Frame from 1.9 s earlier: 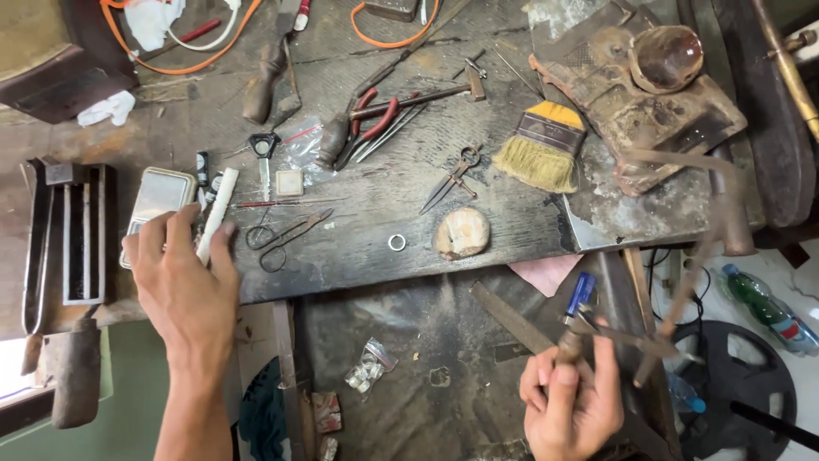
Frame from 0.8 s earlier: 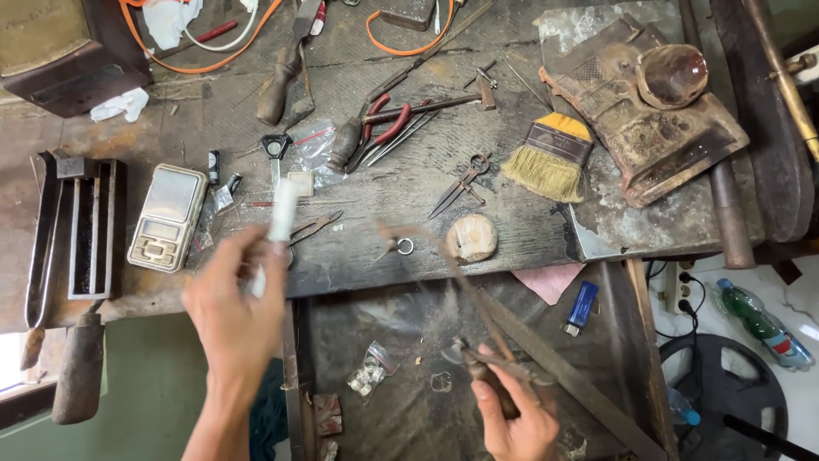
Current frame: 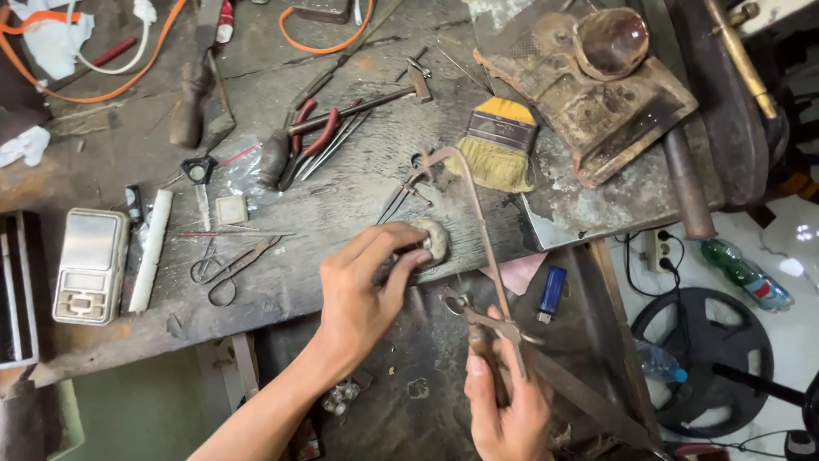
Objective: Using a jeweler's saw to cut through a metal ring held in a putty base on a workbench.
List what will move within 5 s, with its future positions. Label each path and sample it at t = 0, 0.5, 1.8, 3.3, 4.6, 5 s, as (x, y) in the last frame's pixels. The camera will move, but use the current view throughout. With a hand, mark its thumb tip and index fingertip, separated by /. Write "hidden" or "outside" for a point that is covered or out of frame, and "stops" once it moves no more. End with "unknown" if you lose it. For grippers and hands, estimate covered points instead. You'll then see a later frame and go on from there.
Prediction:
jeweler's saw: (489, 252) (470, 236) (477, 261) (478, 256) (470, 248) (478, 281)
right hand: (479, 363)/(489, 321) (462, 333)/(464, 307) (472, 357)/(467, 335) (475, 361)/(470, 332) (459, 355)/(459, 322) (463, 373)/(460, 345)

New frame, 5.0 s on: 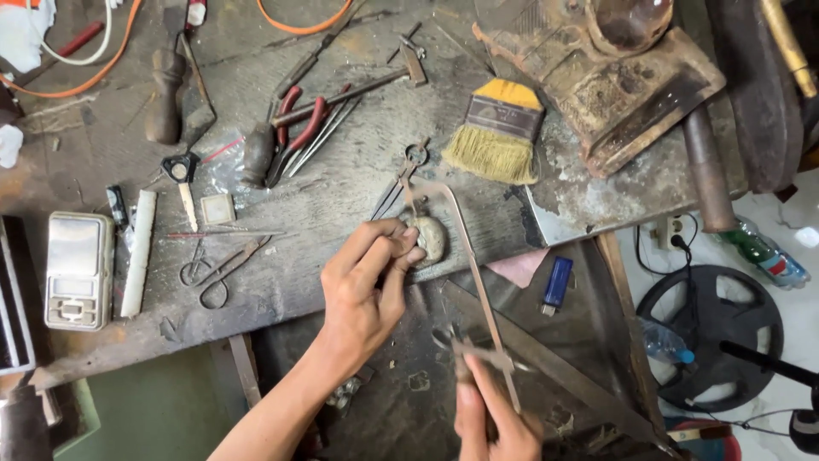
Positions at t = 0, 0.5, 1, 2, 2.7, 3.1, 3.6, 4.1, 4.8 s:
jeweler's saw: (479, 282) (468, 243) (474, 256) (469, 242) (469, 249) (465, 242) (479, 277) (476, 273) (477, 269)
right hand: (462, 379)/(459, 349) (454, 354)/(455, 321) (462, 368)/(462, 334) (454, 358)/(454, 325) (461, 368)/(458, 335) (455, 361)/(455, 327) (464, 383)/(464, 353) stops

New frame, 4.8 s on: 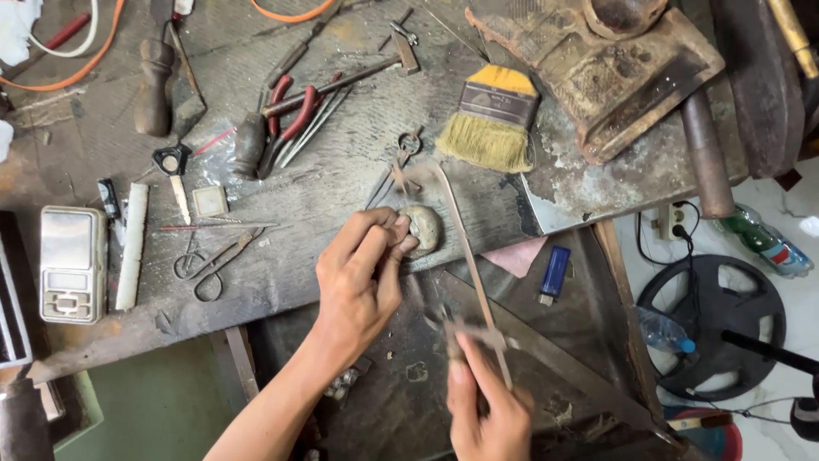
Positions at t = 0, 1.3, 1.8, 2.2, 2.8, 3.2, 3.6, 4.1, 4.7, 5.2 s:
jeweler's saw: (471, 261) (554, 261) (554, 259) (553, 254) (528, 268) (418, 300) (362, 328) (495, 255) (475, 234) (455, 215)
white wax candle stick: (132, 246) (132, 246) (132, 246) (132, 246) (136, 241) (246, 293) (306, 328) (135, 253) stops
silver metal ring: (408, 230) (407, 231) (402, 234) (377, 255) (351, 259) (351, 259) (351, 259) (351, 259) (419, 237) (414, 233)
left hand: (404, 233)/(399, 246) (405, 244)/(391, 212) (406, 247)/(394, 215) (374, 264)/(370, 243) (145, 260)/(112, 250) (232, 321)/(226, 293) (280, 346)/(297, 317) (285, 292)/(274, 254) (413, 244)/(414, 238) (410, 241)/(410, 235)
right hand: (457, 369)/(457, 339) (495, 362)/(501, 336) (493, 360)/(503, 333) (491, 360)/(500, 333) (478, 374)/(488, 349) (426, 398)/(433, 373) (406, 413)/(406, 388) (466, 379)/(492, 335) (470, 352)/(480, 311) (452, 328)/(455, 300)

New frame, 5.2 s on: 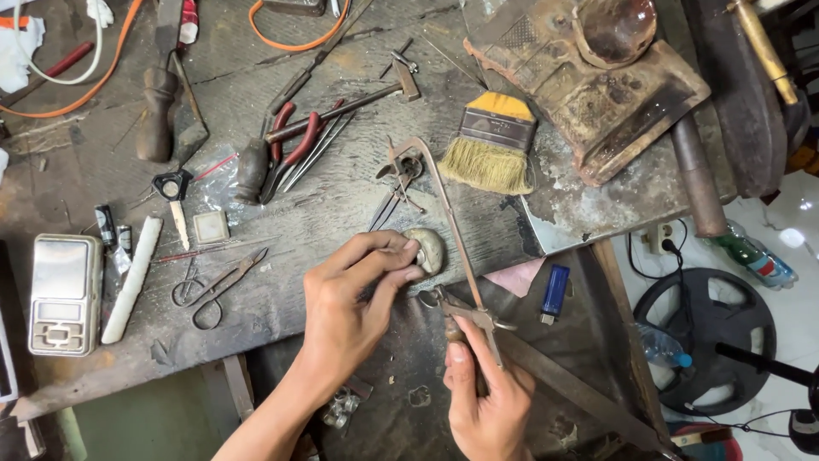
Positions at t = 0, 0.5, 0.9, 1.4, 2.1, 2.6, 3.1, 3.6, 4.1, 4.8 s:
jeweler's saw: (457, 237) (459, 232) (453, 235) (476, 279) (467, 252) (480, 288) (467, 252) (477, 291) (480, 291) (463, 255)
right hand: (457, 351)/(460, 323) (457, 345)/(456, 321) (452, 349)/(452, 323) (464, 380)/(462, 356) (466, 376)/(462, 346) (476, 393)/(471, 364) (464, 377)/(461, 344) (472, 403)/(467, 376) (474, 397)/(468, 370) (461, 380)/(456, 350)

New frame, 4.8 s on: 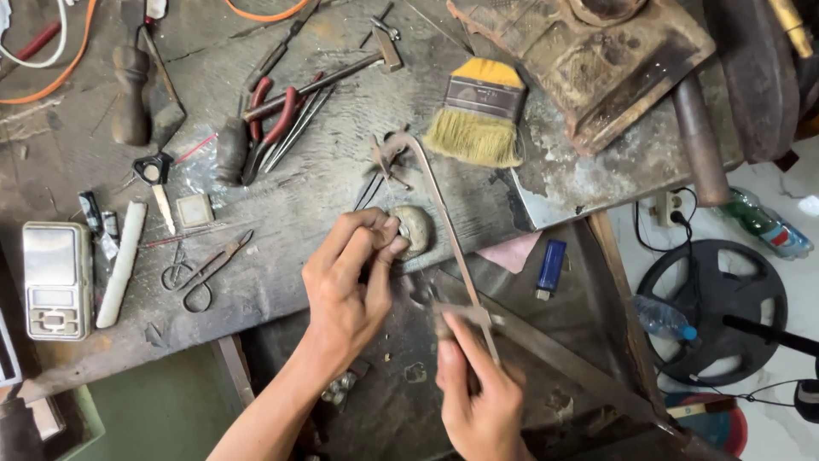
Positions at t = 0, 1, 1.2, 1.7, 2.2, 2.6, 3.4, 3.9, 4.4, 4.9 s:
jeweler's saw: (452, 234) (460, 258) (450, 230) (467, 269) (466, 267) (461, 260) (462, 273) (467, 268) (454, 239) (454, 244)
right hand: (449, 359)/(445, 329) (451, 368)/(450, 338) (447, 358)/(448, 324) (456, 373)/(454, 346) (459, 379)/(459, 349) (456, 372)/(455, 342) (451, 373)/(449, 343) (458, 380)/(457, 351) (449, 362)/(450, 331) (451, 369)/(451, 337)

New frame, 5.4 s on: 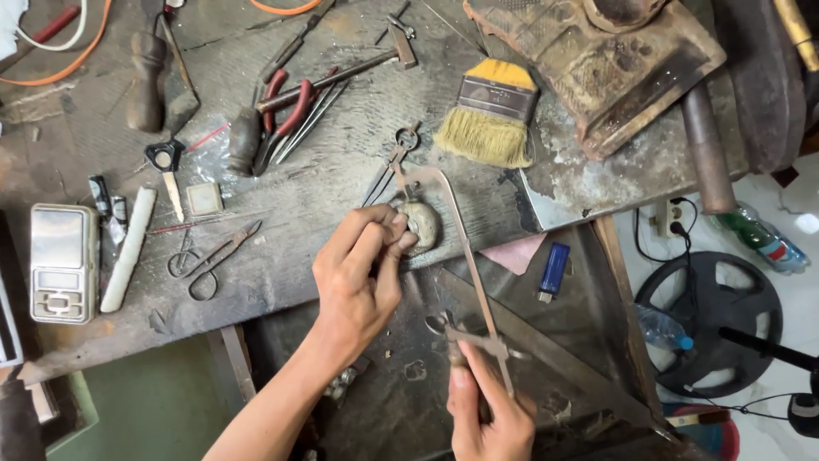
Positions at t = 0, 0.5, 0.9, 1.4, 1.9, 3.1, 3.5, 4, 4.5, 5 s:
jeweler's saw: (472, 262) (469, 263) (541, 245) (598, 228) (601, 227) (388, 310) (481, 266) (535, 230) (469, 226) (456, 223)
white wax candle stick: (129, 250) (129, 250) (129, 250) (129, 250) (129, 250) (309, 337) (135, 265) (124, 257) stops
silver metal ring: (408, 228) (407, 225) (407, 225) (394, 224) (344, 258) (343, 259) (343, 259) (380, 236) (410, 228) (411, 227)
left hand: (404, 224)/(397, 242) (403, 225)/(396, 243) (405, 230)/(399, 235) (392, 244)/(369, 209) (330, 280)/(330, 247) (292, 334)/(306, 302) (198, 281)/(191, 254) (388, 245)/(373, 248) (407, 236)/(404, 230) (410, 234)/(407, 226)
right hand: (459, 368)/(458, 341) (455, 367)/(454, 340) (493, 362)/(500, 335) (524, 338)/(534, 313) (525, 341)/(535, 315) (420, 395)/(421, 372) (463, 378)/(480, 340) (485, 368)/(521, 312) (469, 348)/(468, 320) (458, 335)/(457, 310)

